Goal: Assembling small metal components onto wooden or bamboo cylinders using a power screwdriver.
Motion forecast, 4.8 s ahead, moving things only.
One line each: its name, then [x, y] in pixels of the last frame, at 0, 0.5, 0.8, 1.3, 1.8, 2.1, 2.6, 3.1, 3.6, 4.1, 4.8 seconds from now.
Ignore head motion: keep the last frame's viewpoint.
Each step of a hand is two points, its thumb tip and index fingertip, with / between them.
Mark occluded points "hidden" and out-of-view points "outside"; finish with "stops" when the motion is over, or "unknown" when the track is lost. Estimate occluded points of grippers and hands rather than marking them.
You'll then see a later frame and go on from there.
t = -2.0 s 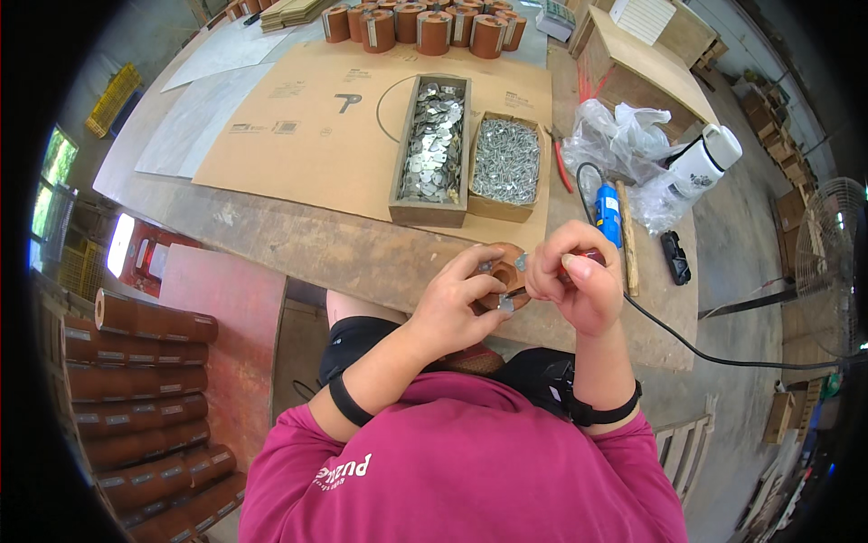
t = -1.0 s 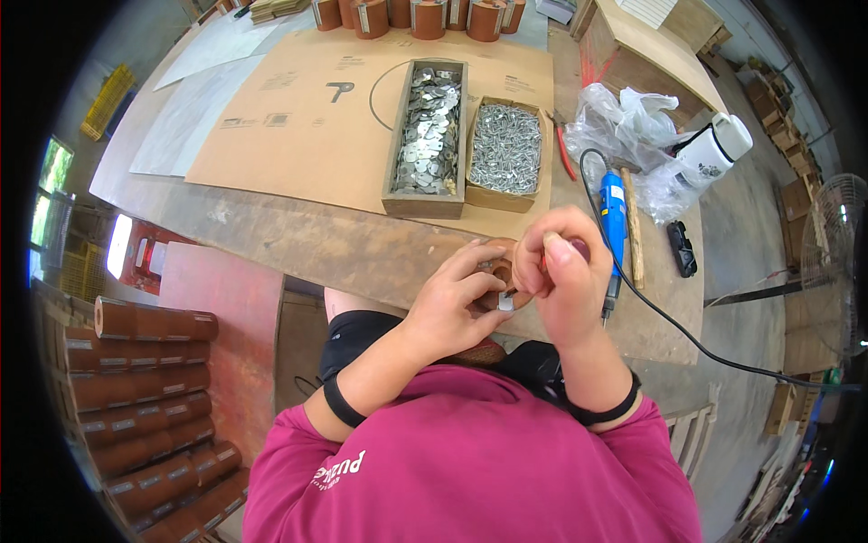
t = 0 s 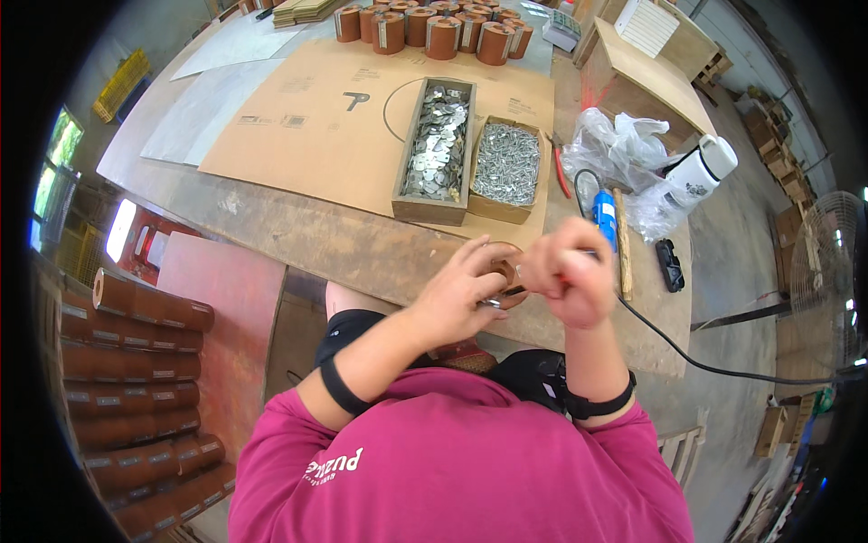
brown wooden cylinder with metal strips: [502, 276] [500, 286] [502, 285] [500, 286] [498, 276] [491, 284] [338, 44] [413, 39] [439, 21] stops
red-handled manual screwdriver: [560, 274] [565, 284] [557, 283] [545, 282] [594, 260] [554, 269] [561, 244] [560, 245] [559, 242] [562, 245] [567, 241]
left hand: [494, 312]/[508, 282] [498, 312]/[497, 284] [503, 317]/[502, 286] [500, 320]/[500, 295] [504, 317]/[483, 254] [493, 313]/[463, 275] [364, 79]/[337, 70] [415, 58]/[395, 58] [444, 51]/[427, 38] [321, 106]/[311, 77] [112, 265]/[103, 275]
right hand: [577, 254]/[568, 268] [603, 241]/[589, 258] unknown

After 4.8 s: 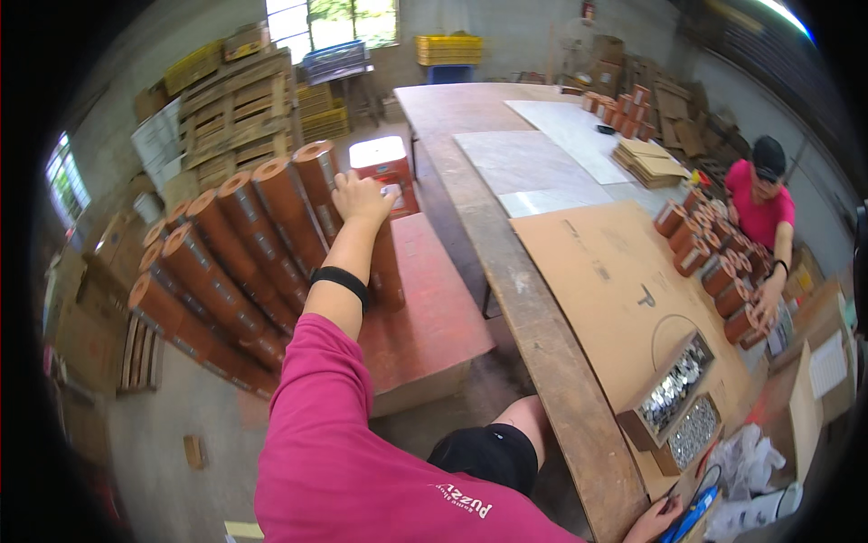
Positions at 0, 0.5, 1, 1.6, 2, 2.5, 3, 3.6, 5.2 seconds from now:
brown wooden cylinder with metal strips: [369, 204] [453, 226] [621, 471] [626, 479] stops
small flat metal tab: hidden hidden hidden hidden hidden hidden hidden [675, 415] [624, 498]
left hand: [393, 197]/[374, 189] [462, 255]/[456, 228] [603, 495]/[626, 479] [614, 503]/[642, 455] [619, 509]/[652, 461] [614, 504]/[650, 469] [641, 390]/[646, 381] [675, 426]/[683, 421] [622, 505]/[641, 492]
right hand: [667, 499]/[679, 497] [657, 507]/[670, 500] [652, 517]/[662, 514] [670, 517]/[684, 521] [657, 511]/[674, 512] stops

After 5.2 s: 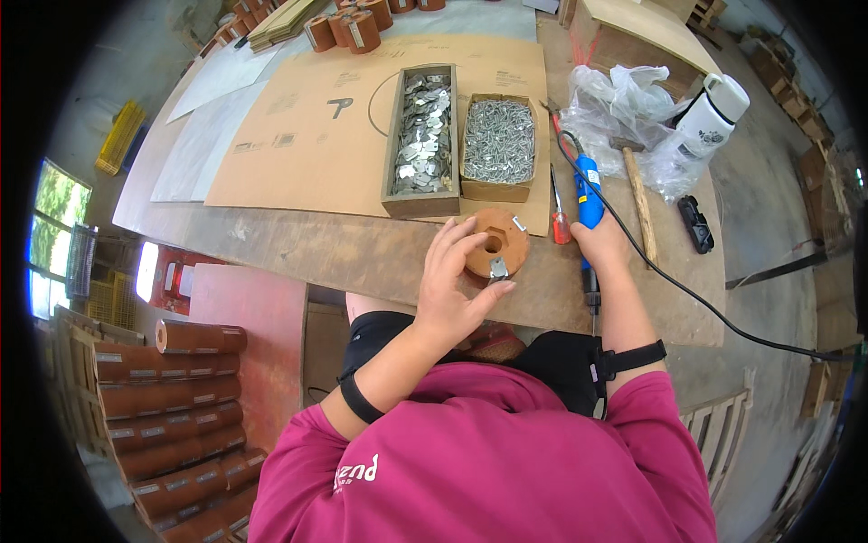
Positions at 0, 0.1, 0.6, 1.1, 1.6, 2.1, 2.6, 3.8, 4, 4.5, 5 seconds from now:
blue corded power screwdriver: [590, 209] [590, 208] [592, 208] [590, 209] [587, 210] [588, 208] [680, 188] [675, 184] [647, 159] [621, 135] [588, 114]
small steel screw: hidden hidden hidden hidden hidden hidden [510, 149] [489, 261] [489, 259] [465, 273] [463, 270]
left hand: [498, 281]/[494, 252] [500, 283]/[492, 252] [499, 281]/[494, 251] [488, 282]/[485, 245] [496, 169]/[498, 154] [493, 167]/[504, 157] [511, 167]/[512, 132] [473, 272]/[488, 230] [462, 268]/[483, 225] [481, 271]/[489, 228] [499, 281]/[496, 247]
right hand: [577, 228]/[602, 211] [577, 227]/[602, 210] [579, 227]/[604, 211] [577, 228]/[603, 211] [575, 226]/[601, 212] [573, 224]/[600, 209] [672, 186]/[676, 164] [581, 193]/[632, 104] [537, 178]/[583, 101] [509, 179]/[543, 109] [492, 166]/[519, 106]

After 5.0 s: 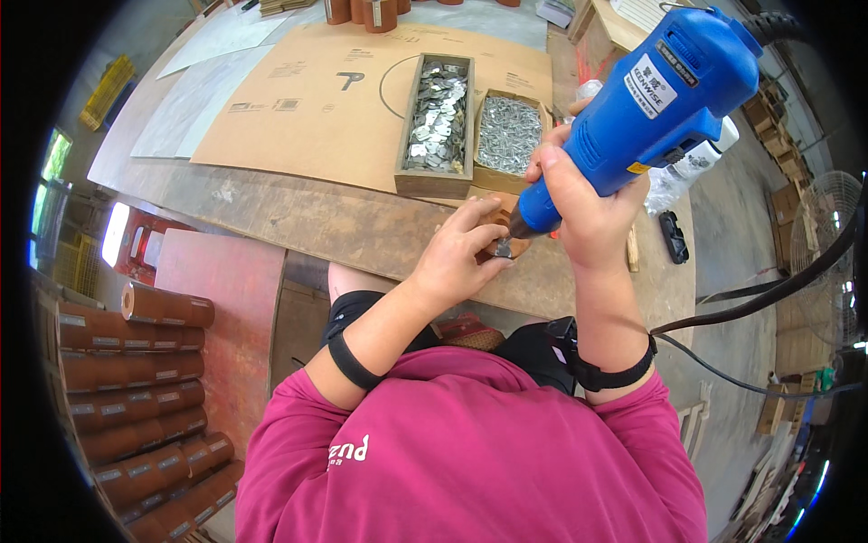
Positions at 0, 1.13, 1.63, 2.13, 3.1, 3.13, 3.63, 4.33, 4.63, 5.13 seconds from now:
blue corded power screwdriver: [631, 125] [642, 151] [648, 162] [688, 194] [653, 234] [661, 238] [647, 215] [646, 224] [646, 228] [628, 217]
small flat metal tab: [502, 248] [498, 247] [496, 246] [494, 242] hidden hidden hidden [482, 207] stops
left hand: [501, 267]/[502, 234] [501, 264]/[501, 233] [500, 260]/[496, 232] [501, 258]/[495, 229] [475, 266]/[491, 235] [472, 264]/[491, 233] [512, 257]/[502, 222] [440, 122]/[441, 108] [432, 134]/[438, 124] [435, 139]/[436, 129]
right hand: [545, 151]/[572, 106] [564, 168]/[593, 117] [569, 170]/[594, 134] [651, 177]/[676, 148] [630, 226]/[646, 217] [634, 230]/[651, 220] [627, 208]/[647, 194] [613, 220]/[636, 205] [613, 225]/[628, 215] [591, 219]/[613, 208]

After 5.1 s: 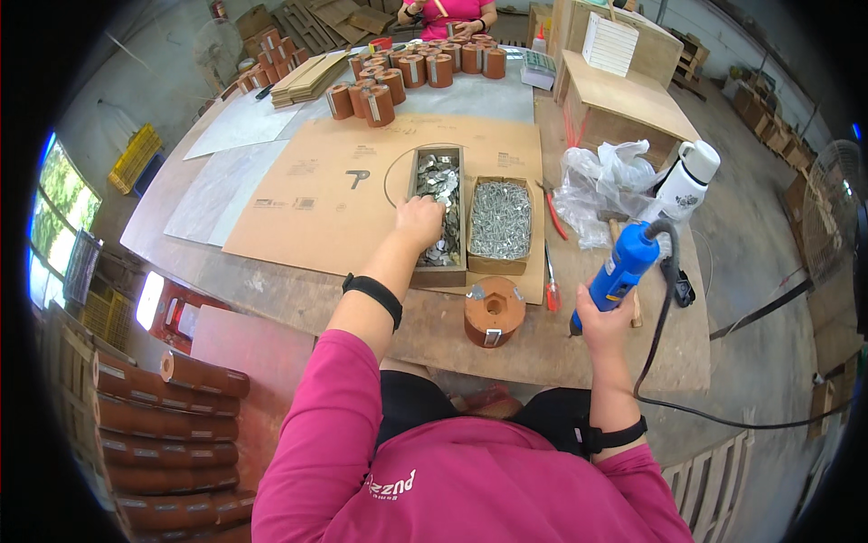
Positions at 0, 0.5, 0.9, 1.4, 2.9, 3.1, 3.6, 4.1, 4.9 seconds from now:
blue corded power screwdriver: [614, 277] [631, 277] [633, 283] [637, 281] [630, 278] [627, 276] [624, 278] [633, 276] [694, 281]
small flat metal tab: hidden [457, 257] [475, 290] [495, 328] stops
left hand: [437, 228]/[437, 218] [467, 257]/[470, 250] [495, 337]/[501, 320] [493, 342]/[496, 314] [493, 340]/[494, 318] [494, 343]/[494, 315] [496, 239]/[499, 225] [500, 236]/[495, 231] [490, 275]/[490, 265]
right hand: [579, 286]/[599, 271] [591, 286]/[617, 260] [590, 289]/[612, 278] [598, 285]/[627, 262] [589, 286]/[613, 268] [585, 286]/[607, 273] [587, 286]/[612, 261] [597, 282]/[618, 266] [699, 265]/[702, 223]

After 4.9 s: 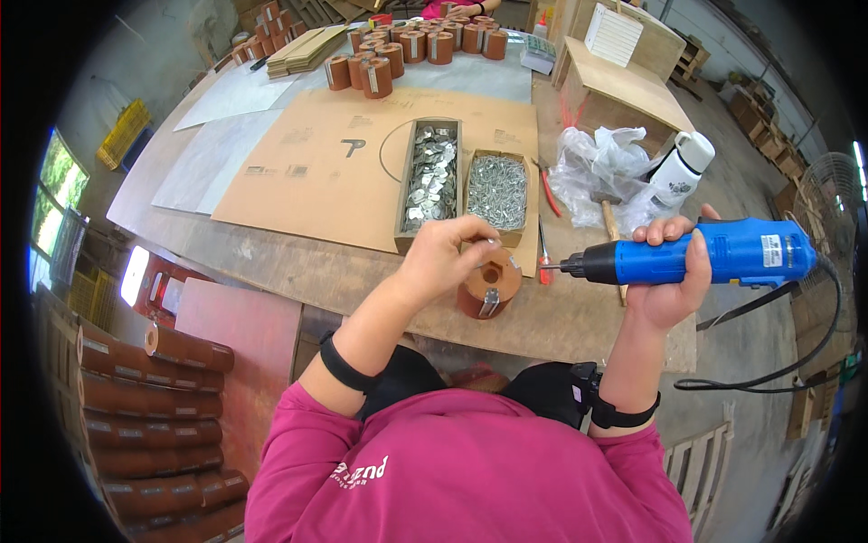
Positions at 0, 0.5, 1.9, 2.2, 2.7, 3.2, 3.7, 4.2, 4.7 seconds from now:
blue corded power screwdriver: [692, 257] [670, 261] [598, 189] [592, 183] [592, 193] [604, 202] [651, 266] [637, 284] [627, 295]
small flat metal tab: [491, 295] [491, 295] [493, 297] [491, 298] [494, 299] [493, 296] [488, 296] [453, 284] [453, 291]
small steel screw: [491, 242] [495, 283] [484, 287] hidden hidden hidden hidden hidden hidden
left hand: [490, 243]/[491, 233] [495, 291]/[494, 281] [493, 306]/[497, 278] [501, 318]/[494, 281] [502, 316]/[493, 285] [502, 314]/[493, 285] [503, 320]/[499, 276] [465, 308]/[472, 245] [494, 175]/[498, 169]
right hand: [697, 241]/[701, 204] [659, 257]/[678, 195] [525, 221]/[548, 175] [518, 217]/[530, 205] [518, 223]/[548, 181] [542, 226]/[569, 179] [628, 257]/[646, 239] [606, 279]/[632, 259] [589, 292]/[621, 271]

